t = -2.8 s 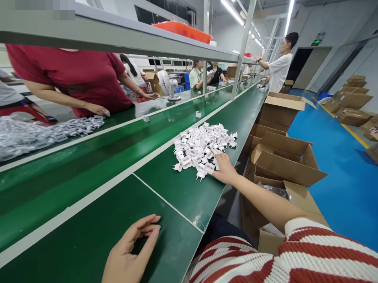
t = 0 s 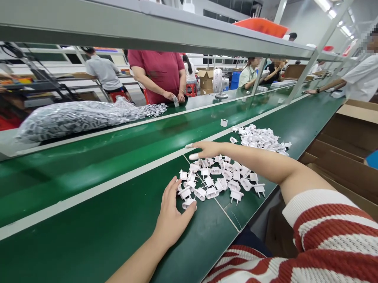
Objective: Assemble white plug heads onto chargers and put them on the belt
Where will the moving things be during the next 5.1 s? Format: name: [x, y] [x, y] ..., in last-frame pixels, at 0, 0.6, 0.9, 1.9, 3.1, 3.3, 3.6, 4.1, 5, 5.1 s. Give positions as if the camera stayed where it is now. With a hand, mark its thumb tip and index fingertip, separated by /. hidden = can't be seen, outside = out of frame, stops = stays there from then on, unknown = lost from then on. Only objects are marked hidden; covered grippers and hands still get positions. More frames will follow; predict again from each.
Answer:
white charger body: [224, 123] [210, 119] [187, 134] [147, 210] [153, 210] [153, 211] [149, 211] [154, 212] [147, 220] [147, 220]
white two-pin plug head: hidden hidden hidden [175, 183] [165, 194] [164, 195] [165, 199] [165, 197] [156, 210] [158, 210]
left hand: [190, 199]/[181, 180] [172, 184]/[167, 176] [171, 182]/[160, 174] [160, 206]/[152, 200] [166, 209]/[162, 203] [168, 211]/[162, 202] [164, 213]/[161, 196] [168, 213]/[167, 201] [165, 212]/[167, 208] [165, 213]/[167, 209]
right hand: [192, 157]/[186, 147] [198, 121]/[198, 117] [184, 137]/[184, 134] [179, 185]/[170, 183] [158, 202]/[160, 190] [157, 203]/[158, 193] [156, 206]/[160, 195] [161, 202]/[163, 193] [159, 210]/[156, 211] [160, 207]/[159, 210]

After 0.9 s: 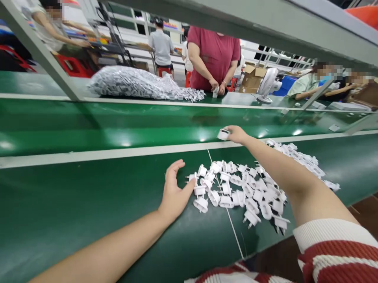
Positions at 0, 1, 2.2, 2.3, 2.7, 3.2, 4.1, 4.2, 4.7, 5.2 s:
white charger body: [224, 134] [173, 192] [177, 197] stops
white two-pin plug head: hidden [193, 177] [185, 188] [184, 190] [183, 193] [185, 192] [172, 200] [173, 200] stops
left hand: [191, 176]/[184, 163] [177, 197]/[170, 186] [180, 201]/[177, 193] [181, 204]/[177, 191] [177, 205]/[178, 185] [180, 207]/[182, 194] [178, 205]/[180, 200] stops
right hand: [216, 135]/[216, 131] [196, 181]/[188, 175] [178, 195]/[181, 182] [176, 195]/[179, 184] [175, 197]/[180, 186] [180, 195]/[183, 187] [174, 200]/[172, 200] [176, 198]/[174, 200] [179, 198]/[176, 201] [177, 198]/[173, 194]

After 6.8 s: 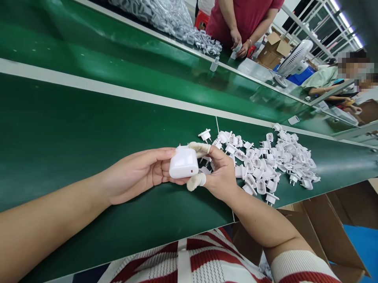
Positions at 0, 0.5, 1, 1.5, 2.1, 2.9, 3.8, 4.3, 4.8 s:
white charger body: [184, 164] [183, 161] [195, 160] [183, 158] [182, 160] [181, 161] [195, 97] [169, 73] [218, 68]
white two-pin plug head: [182, 149] [186, 147] hidden hidden hidden hidden [160, 89] [142, 62] [50, 31]
left hand: [180, 150]/[192, 157] [177, 149]/[189, 153] [178, 143]/[186, 149] [181, 160]/[187, 147] [171, 148]/[186, 151] [170, 151]/[185, 150] [165, 106]/[154, 94] [153, 81]/[122, 55] [239, 108]/[234, 102]
right hand: [179, 189]/[190, 147] [179, 180]/[187, 145] [184, 176]/[191, 144] [183, 175]/[190, 150] [181, 178]/[188, 150] [180, 179]/[187, 150] [199, 155]/[203, 139] [199, 161]/[191, 142] [173, 190]/[171, 178]

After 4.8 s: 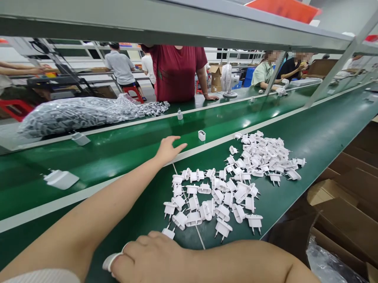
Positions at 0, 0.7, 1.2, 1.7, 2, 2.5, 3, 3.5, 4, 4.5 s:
white charger body: [202, 136] [193, 137] [109, 210] [87, 258] [80, 262] [89, 262] [80, 271] [76, 273] outside outside
white two-pin plug head: hidden hidden [81, 262] hidden hidden outside outside outside outside hidden
left hand: [186, 143]/[182, 140] [198, 137]/[194, 135] [132, 201]/[133, 190] [134, 243]/[140, 219] [130, 239]/[140, 227] [135, 247]/[143, 227] [133, 246]/[142, 234] [133, 247]/[142, 234] [133, 247]/[141, 236] [96, 236]/[128, 234]
right hand: outside/[117, 268] [124, 280]/[126, 273] [135, 215]/[133, 204] [127, 228]/[120, 223] [118, 238]/[107, 240] [110, 236]/[124, 212] [121, 244]/[100, 247] [122, 241]/[114, 241] [135, 234]/[126, 241] [97, 280]/[109, 221]

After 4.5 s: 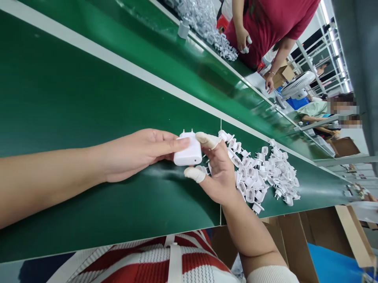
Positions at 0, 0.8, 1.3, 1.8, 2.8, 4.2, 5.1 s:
white charger body: hidden hidden [217, 97] [160, 50] [145, 15] stops
white two-pin plug head: hidden [210, 89] [213, 82] [157, 36] outside stops
white two-pin plug head: hidden hidden hidden hidden [199, 153] [198, 153] [195, 145]
left hand: [196, 140]/[196, 155] [194, 140]/[196, 169] [190, 101]/[177, 95] [159, 60]/[147, 40] [188, 164]/[185, 138] [196, 154]/[192, 150] [199, 147]/[188, 143]
right hand: [182, 174]/[198, 135] [182, 168]/[196, 149] [192, 166]/[209, 136] [183, 171]/[189, 145] [191, 158]/[194, 140] [201, 161]/[195, 149] [205, 161]/[206, 140]

